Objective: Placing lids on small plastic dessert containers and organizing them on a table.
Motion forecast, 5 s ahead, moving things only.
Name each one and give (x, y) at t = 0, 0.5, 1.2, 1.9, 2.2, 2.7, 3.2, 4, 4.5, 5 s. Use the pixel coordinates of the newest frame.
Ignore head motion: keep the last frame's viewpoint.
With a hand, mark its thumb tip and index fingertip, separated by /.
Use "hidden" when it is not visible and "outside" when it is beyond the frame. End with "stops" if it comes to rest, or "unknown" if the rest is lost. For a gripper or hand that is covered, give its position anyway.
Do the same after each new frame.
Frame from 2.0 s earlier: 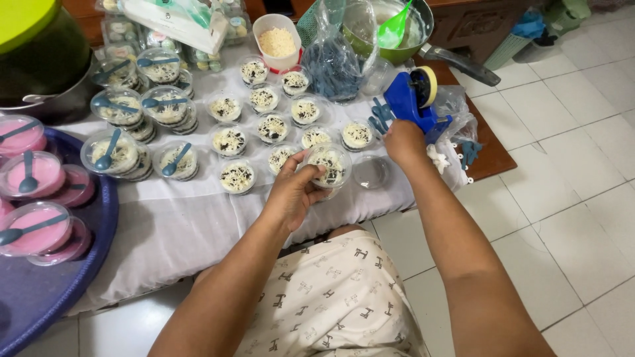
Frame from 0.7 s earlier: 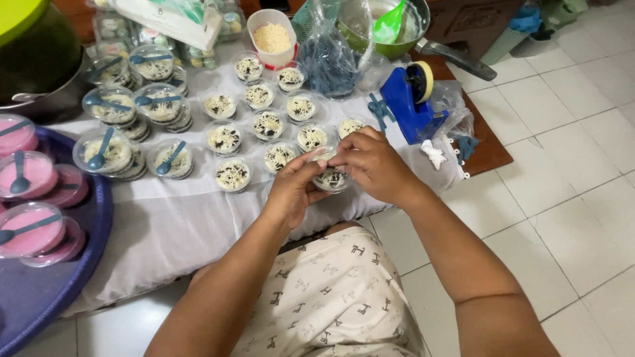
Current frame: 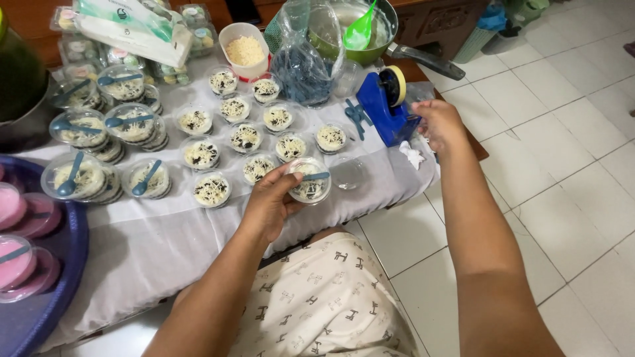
cookies-and-cream dessert cup: (309, 181) (309, 183) (313, 184) (297, 163) (293, 163) (284, 155) (271, 155) (201, 86) (184, 83) (187, 87)
small blue plastic spoon: (315, 177) (315, 178) (319, 179) (304, 163) hidden hidden hidden (202, 85) (179, 82) (182, 85)
left hand: (300, 175)/(296, 163) (302, 175)/(297, 163) (304, 176)/(301, 164) (291, 171)/(275, 154) (288, 170)/(269, 151) (284, 167)/(259, 145) (251, 154)/(240, 142) (156, 138)/(128, 137) (191, 163)/(171, 129) (204, 161)/(189, 131)
right hand: (412, 103)/(416, 103) (416, 129)/(420, 129) (417, 134)/(417, 132) (304, 157)/(307, 164) (300, 160)/(302, 165) (288, 156)/(291, 163) (260, 180)/(251, 142) (186, 112)/(165, 72) (152, 98)/(169, 69) (163, 98)/(177, 81)

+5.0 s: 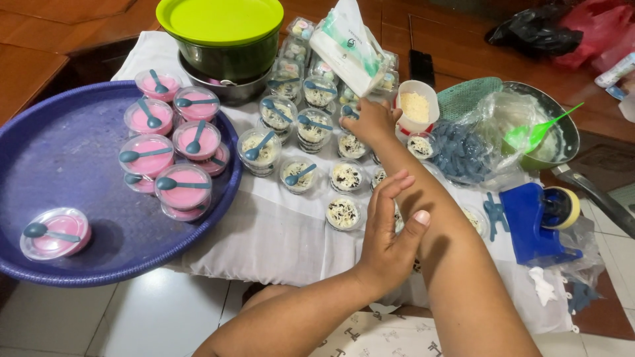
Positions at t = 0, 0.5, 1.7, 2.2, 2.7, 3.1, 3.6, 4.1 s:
cookies-and-cream dessert cup: (351, 146) (351, 147) (405, 229) (411, 232) stops
left hand: (422, 214)/(412, 179) (427, 218)/(417, 181) (405, 195)/(416, 208) (414, 199)/(425, 213) stops
right hand: (343, 120)/(358, 111) (333, 144)/(363, 128) (456, 282)/(458, 275) (458, 274)/(462, 273) (459, 274)/(461, 272) (462, 272)/(463, 273) (464, 277)/(465, 271) (460, 279)/(461, 274)

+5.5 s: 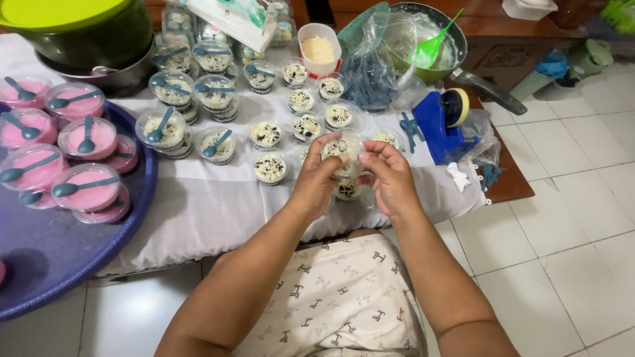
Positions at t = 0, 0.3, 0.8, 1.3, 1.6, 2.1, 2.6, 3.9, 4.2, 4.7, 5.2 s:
cookies-and-cream dessert cup: (338, 156) (356, 162) (361, 176) (355, 148) (362, 164) (358, 165) (367, 170) (366, 169) (368, 171) (367, 173) (358, 166)
small blue plastic spoon: hidden hidden hidden hidden (417, 126) (365, 154) (374, 165) (373, 164) (375, 166) (375, 167) (363, 160)
clear round plastic lid: (351, 157) (356, 159) (361, 174) (355, 145) (362, 161) (358, 162) (367, 167) (366, 166) (369, 168) (368, 170) (358, 163)
left hand: (347, 155)/(340, 132) (364, 168)/(354, 137) (352, 156)/(352, 157) (349, 150)/(344, 135) (349, 146)/(353, 139) (342, 140)/(349, 143) (362, 160)/(358, 153) (362, 158)/(357, 151) (365, 160)/(360, 152) (364, 161)/(359, 154) (354, 159)/(345, 147)
right hand: (362, 154)/(365, 146) (382, 139)/(366, 150) (379, 153)/(370, 156) (416, 130)/(423, 136) (416, 138)/(421, 139) (384, 154)/(376, 154) (401, 154)/(403, 152) (470, 145)/(474, 145) (472, 148)/(474, 146) (477, 146)/(479, 145) (454, 149)/(458, 146)

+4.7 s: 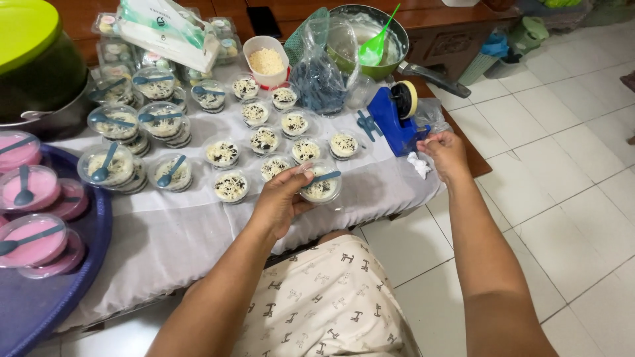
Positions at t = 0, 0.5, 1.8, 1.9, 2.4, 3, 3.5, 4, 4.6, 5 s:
cookies-and-cream dessert cup: (319, 183) (311, 178) (285, 159) (286, 162) (236, 147) (189, 79) (195, 86) stops
cookies-and-cream dessert cup: (221, 155) (221, 155) (221, 155) (221, 155) (221, 155) (221, 155) (213, 155) (238, 150) (255, 163) (267, 168)
small blue plastic spoon: (324, 178) (314, 171) (293, 151) (292, 153) (238, 139) (188, 75) (193, 81) stops
clear round plastic lid: (319, 180) (311, 174) (285, 156) (287, 159) (237, 144) (189, 76) (195, 83) stops
clear round plastic lid: (348, 198) (348, 198) (348, 198) (348, 198) (348, 198) (348, 198) (348, 198) (348, 198) (342, 203) (355, 176)
left hand: (313, 173)/(311, 166) (304, 172)/(296, 161) (280, 162)/(261, 149) (278, 163)/(262, 151) (221, 141)/(203, 133) (123, 151)/(133, 132) (133, 150)/(138, 141) (196, 143)/(219, 132) (225, 149)/(250, 145) (239, 153)/(258, 148)
right hand: (428, 139)/(430, 138) (401, 147)/(405, 143) (286, 156)/(302, 138) (284, 154)/(283, 131) (240, 170)/(208, 128) (177, 93)/(195, 70) (208, 165)/(197, 132) (214, 177)/(209, 116) (339, 217)/(338, 212) (361, 174)/(359, 172)

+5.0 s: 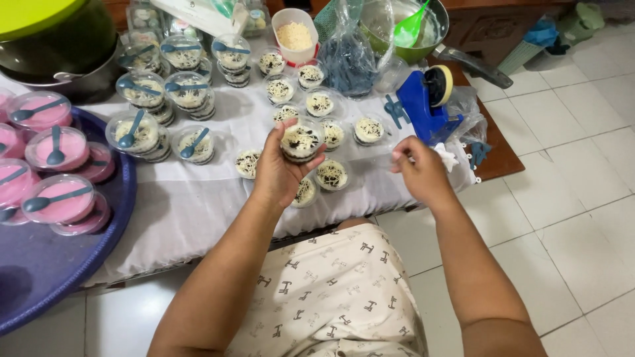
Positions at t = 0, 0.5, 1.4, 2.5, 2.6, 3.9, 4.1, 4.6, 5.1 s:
cookies-and-cream dessert cup: (301, 142) (321, 147) (333, 153) (333, 152) (332, 151) (339, 160) (341, 162) stops
small blue plastic spoon: hidden hidden hidden (400, 111) (403, 110) (342, 154) (340, 157) (352, 159) (353, 159)
clear round plastic lid: (388, 159) (343, 144) (333, 149) (334, 147) (332, 146) (340, 156) (343, 158) (349, 158) (348, 157)
left hand: (279, 122)/(296, 120) (296, 127)/(313, 122) (322, 138)/(322, 136) (319, 134)/(328, 129) (316, 133)/(324, 127) (335, 147)/(334, 138) (336, 147)/(337, 139) (341, 149)/(340, 139) (342, 149)/(341, 138)
right hand: (396, 155)/(395, 153) (350, 146)/(353, 132) (348, 126)/(339, 136) (404, 122)/(405, 121) (406, 117)/(409, 118) (348, 154)/(347, 155) (355, 153)/(353, 156) (404, 123)/(405, 119) (450, 112)/(456, 113)

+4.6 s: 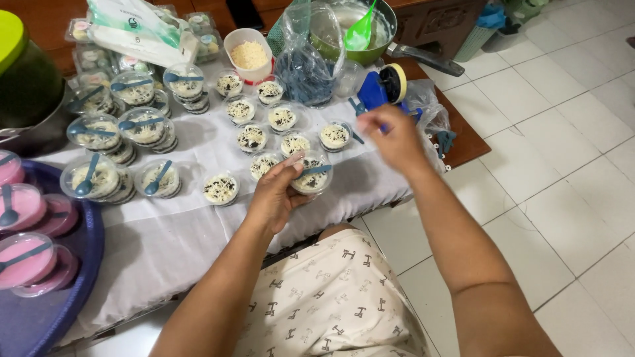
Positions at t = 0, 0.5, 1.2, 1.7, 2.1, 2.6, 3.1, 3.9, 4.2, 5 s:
cookies-and-cream dessert cup: (311, 174) (310, 174) (309, 175) (306, 172) (289, 158) (274, 157) (271, 159) (241, 158) (219, 150) (187, 129)
small blue plastic spoon: (316, 171) (316, 171) (314, 171) (312, 168) (296, 158) (282, 157) hidden hidden (223, 144) (183, 124)
clear round plastic lid: (311, 171) (310, 171) (309, 172) (306, 169) (289, 155) (273, 154) (270, 156) (240, 155) (218, 147) (185, 126)
left hand: (301, 164)/(301, 153) (302, 163)/(301, 152) (299, 165)/(300, 152) (298, 163)/(296, 150) (290, 164)/(274, 144) (280, 161)/(262, 139) (279, 163)/(256, 140) (235, 150)/(224, 139) (209, 145)/(193, 138) (211, 161)/(185, 141)
right hand: (360, 127)/(360, 123) (407, 108)/(413, 107) (416, 124)/(418, 124) (423, 126)/(422, 126) (306, 155)/(307, 157) (287, 146)/(290, 147) (287, 153)/(286, 153) (240, 163)/(232, 142) (224, 174)/(188, 134) (188, 133)/(193, 111)

